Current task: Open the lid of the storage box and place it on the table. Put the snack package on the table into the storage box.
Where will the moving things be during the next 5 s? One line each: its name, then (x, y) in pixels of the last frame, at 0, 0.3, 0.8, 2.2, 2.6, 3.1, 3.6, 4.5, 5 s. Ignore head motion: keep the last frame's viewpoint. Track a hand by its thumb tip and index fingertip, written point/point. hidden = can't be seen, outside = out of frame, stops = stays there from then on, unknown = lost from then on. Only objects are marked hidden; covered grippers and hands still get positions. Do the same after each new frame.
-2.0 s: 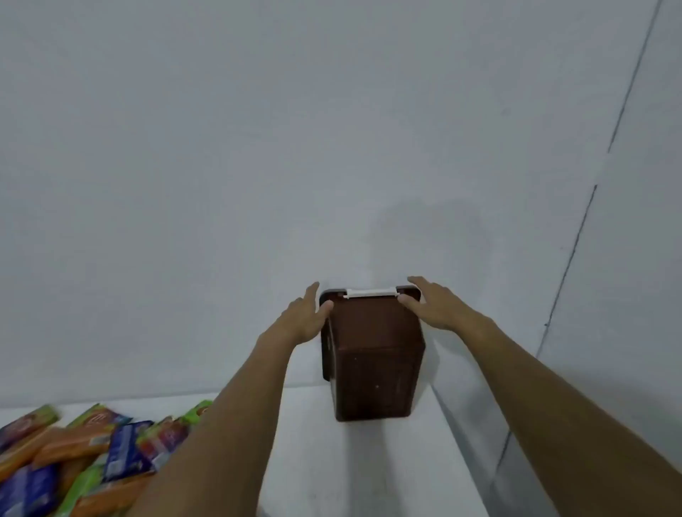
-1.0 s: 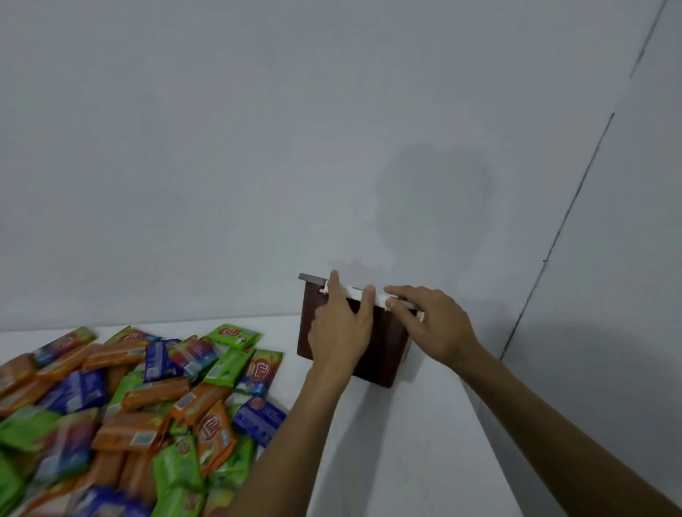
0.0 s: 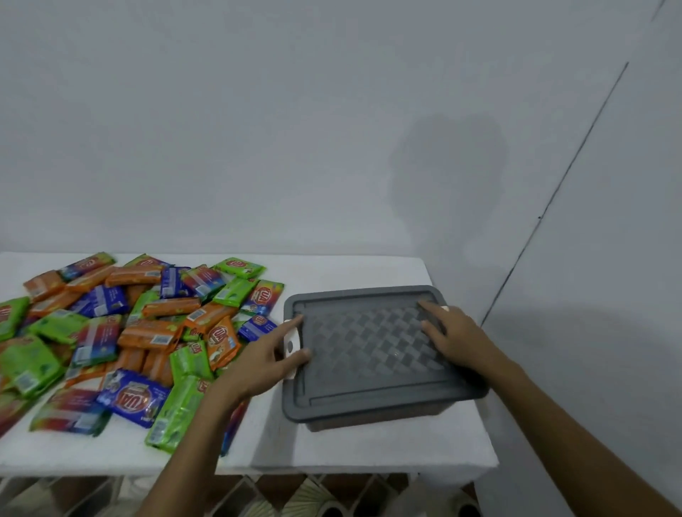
gray plastic box lid: (377, 350) (373, 364) (373, 365) (362, 227) stops
green snack package: (239, 268) (239, 268) (239, 268) (239, 268) (239, 268) (239, 268) (239, 268) (240, 260) (315, 270)
orange snack package: (172, 307) (172, 307) (172, 307) (172, 307) (172, 307) (172, 307) (172, 307) (169, 289) (252, 281)
left hand: (310, 346)/(302, 311) (297, 348)/(299, 318) (273, 350)/(274, 339) (314, 239)/(309, 218) (320, 245)/(311, 220) (274, 286)/(273, 281) (169, 320)/(170, 304) (163, 290)/(161, 286) (238, 297)/(231, 284)
right hand: (422, 322)/(421, 301) (456, 348)/(443, 328) (460, 348)/(455, 344) (419, 222)/(415, 208) (408, 233)/(408, 219) (370, 256)/(366, 242) (247, 272)/(251, 261) (246, 256)/(241, 252) (332, 278)/(320, 260)

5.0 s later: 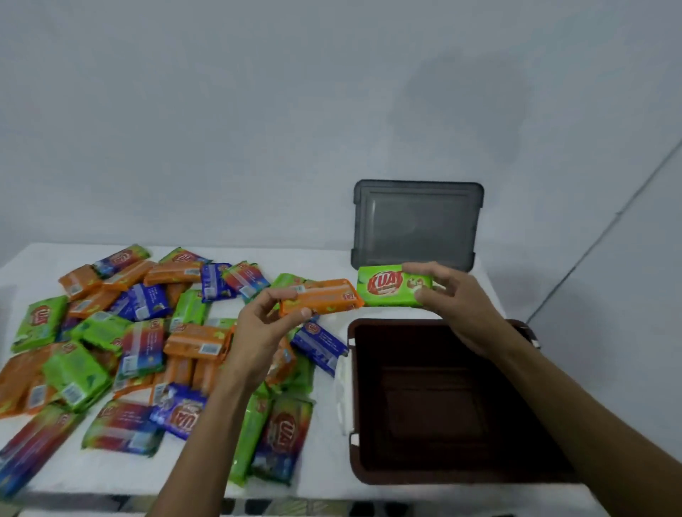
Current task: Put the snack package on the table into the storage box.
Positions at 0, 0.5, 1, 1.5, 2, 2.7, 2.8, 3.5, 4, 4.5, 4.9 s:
green snack package: (394, 285) (408, 378) (396, 389) stops
orange snack package: (322, 296) (367, 327) (365, 328) (450, 336) (469, 377) (450, 389) stops
orange snack package: (281, 362) (281, 362) (281, 362) (281, 362) (281, 362) (281, 362) (281, 362) (264, 346) (365, 328) (399, 371) (397, 379)
orange snack package: (198, 342) (198, 342) (198, 342) (198, 342) (198, 342) (198, 342) (198, 342) (208, 342) (275, 323) (344, 343) (356, 342)
left hand: (307, 315)/(297, 298) (358, 347)/(346, 313) (354, 345)/(346, 307) (452, 357)/(453, 296) (367, 351)/(371, 330) (318, 365)/(323, 347) (274, 372)/(279, 356) (198, 358)/(220, 327) (266, 328)/(269, 303) (352, 352)/(335, 329) (362, 345)/(355, 321)
right hand: (415, 294)/(402, 273) (428, 384)/(412, 361) (429, 353)/(423, 344) (448, 337)/(441, 309) (483, 378)/(467, 362) (401, 343)/(396, 328) (359, 341)/(353, 324) (277, 346)/(267, 328) (387, 324)/(378, 315) (419, 378)/(406, 362) (419, 361)/(413, 348)

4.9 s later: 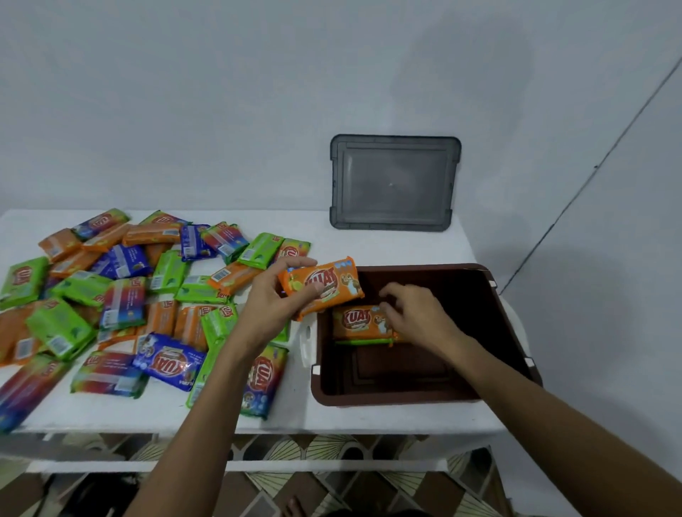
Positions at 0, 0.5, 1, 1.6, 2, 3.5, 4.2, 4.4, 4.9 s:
orange snack package: (321, 286) (424, 302) (416, 320) (423, 326) stops
green snack package: (206, 378) (206, 378) (206, 378) (206, 378) (206, 375) (361, 316) (361, 322) stops
blue snack package: (170, 361) (170, 361) (170, 361) (170, 361) (163, 363) (316, 304) (420, 301) (426, 311) (418, 319)
left hand: (321, 284)/(316, 263) (334, 288)/(331, 270) (327, 304)/(328, 291) (157, 358)/(160, 333) (155, 365)/(159, 330) (318, 305)/(296, 279) (334, 290)/(335, 275) (329, 307)/(333, 290) (317, 299)/(321, 284)
right hand: (383, 304)/(379, 293) (445, 300)/(433, 289) (427, 320)/(429, 308) (202, 369)/(203, 331) (201, 403)/(190, 358) (379, 316)/(371, 306) (440, 287)/(433, 283) (442, 302)/(437, 293) (402, 278)/(409, 275)

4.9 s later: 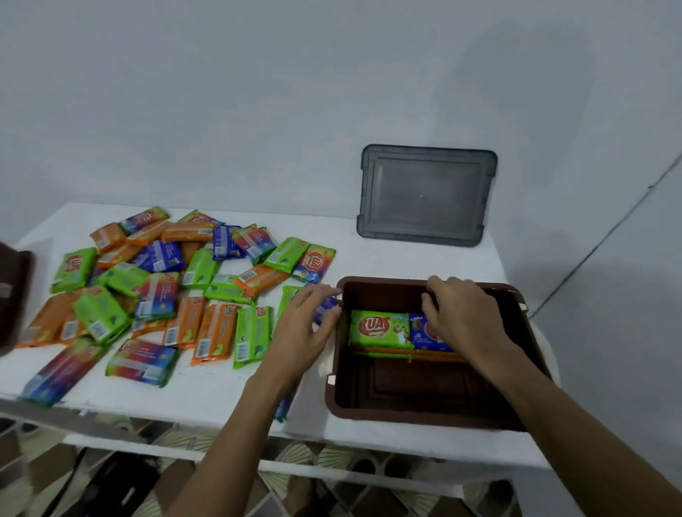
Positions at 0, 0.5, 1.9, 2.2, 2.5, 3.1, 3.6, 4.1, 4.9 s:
rainbow snack package: (314, 263) (314, 263) (408, 272) (417, 309) (379, 324) stops
orange snack package: (261, 279) (261, 279) (328, 274) (341, 297) (337, 296) (417, 298) (438, 322) (461, 322) (461, 322)
rainbow snack package: (285, 403) (285, 403) (285, 403) (285, 403) (285, 403) (285, 403) (285, 403) (285, 403) (270, 374)
left hand: (336, 307)/(341, 293) (266, 281)/(259, 262) (336, 296)/(306, 245) (348, 317)/(327, 271) (340, 315)/(318, 274) (388, 324)/(384, 278) (344, 313)/(347, 300) (229, 336)/(231, 319) (224, 355)/(221, 317)
right hand: (424, 292)/(432, 290) (312, 257)/(313, 230) (411, 272)/(417, 258) (432, 312)/(422, 296) (402, 329)/(394, 316) (443, 309)/(432, 293) (460, 325)/(458, 313) (287, 333)/(286, 310) (259, 401)/(268, 357)

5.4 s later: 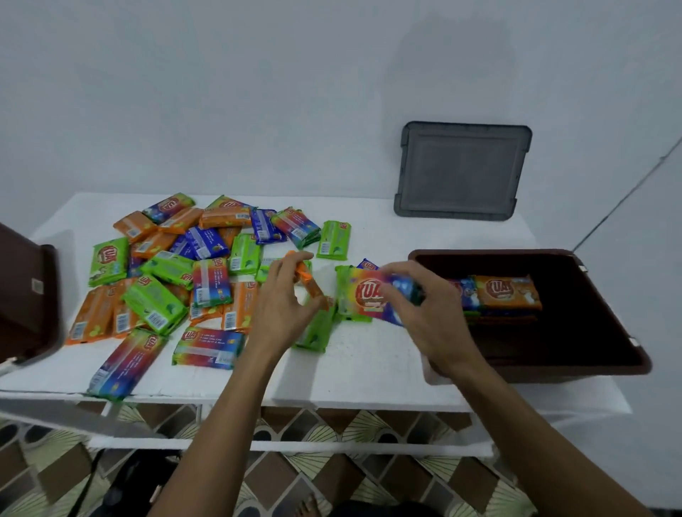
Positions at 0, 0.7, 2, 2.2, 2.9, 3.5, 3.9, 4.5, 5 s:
rainbow snack package: (382, 295) (458, 287) stops
orange snack package: (309, 282) (416, 262) (508, 287) (510, 288) stops
green snack package: (317, 326) (317, 326) (317, 326) (317, 326) (317, 326) (324, 298) (451, 281) (462, 334) (455, 341)
rainbow snack package: (209, 348) (209, 348) (209, 348) (209, 348) (209, 348) (235, 334) (347, 294) (430, 286) (432, 287)
left hand: (327, 298)/(313, 254) (422, 274)/(399, 245) (431, 277)/(435, 264) (430, 278)/(437, 268) (251, 355)/(218, 331) (233, 328)/(225, 318) (346, 298)/(336, 281) (440, 300)/(427, 272) (449, 297)/(433, 270)
right hand: (382, 287)/(380, 274) (480, 285)/(463, 270) (537, 282)/(528, 273) (529, 280)/(526, 265) (300, 336)/(296, 312) (338, 299)/(327, 277) (473, 281)/(463, 261) (483, 342)/(469, 329) (497, 319)/(484, 311)

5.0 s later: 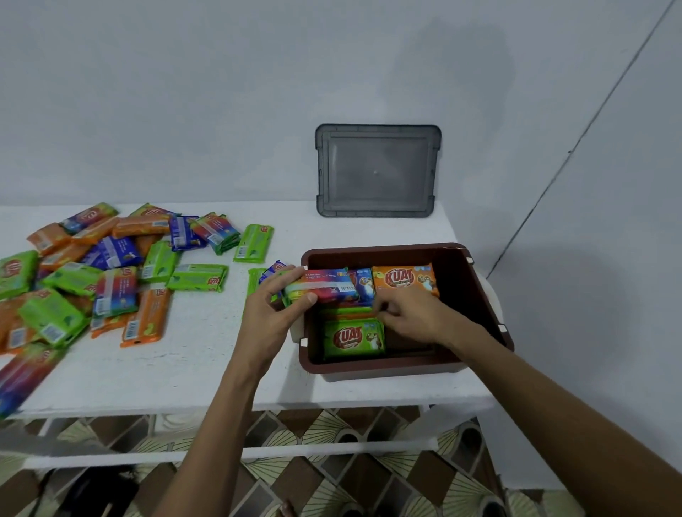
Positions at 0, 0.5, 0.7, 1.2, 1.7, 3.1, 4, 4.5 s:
rainbow snack package: (321, 286) (390, 271) (407, 290) (405, 331) (409, 338) stops
blue snack package: (274, 273) (274, 273) (274, 273) (274, 273) (274, 273) (249, 257) (351, 333) (360, 336)
orange snack package: (146, 314) (146, 314) (146, 314) (146, 314) (146, 314) (197, 283) (312, 284) (375, 290)
left hand: (313, 295)/(306, 270) (342, 277)/(334, 253) (333, 293)/(328, 271) (322, 301)/(323, 284) (278, 298)/(284, 286) (208, 299)/(189, 247) (313, 300)/(295, 269) (362, 313)/(358, 271)
right hand: (380, 314)/(372, 307) (415, 270)/(412, 246) (429, 282)/(420, 273) (429, 332)/(415, 324) (330, 273)/(325, 267) (273, 247)/(267, 241) (370, 336)/(363, 330) (404, 297)/(393, 286)

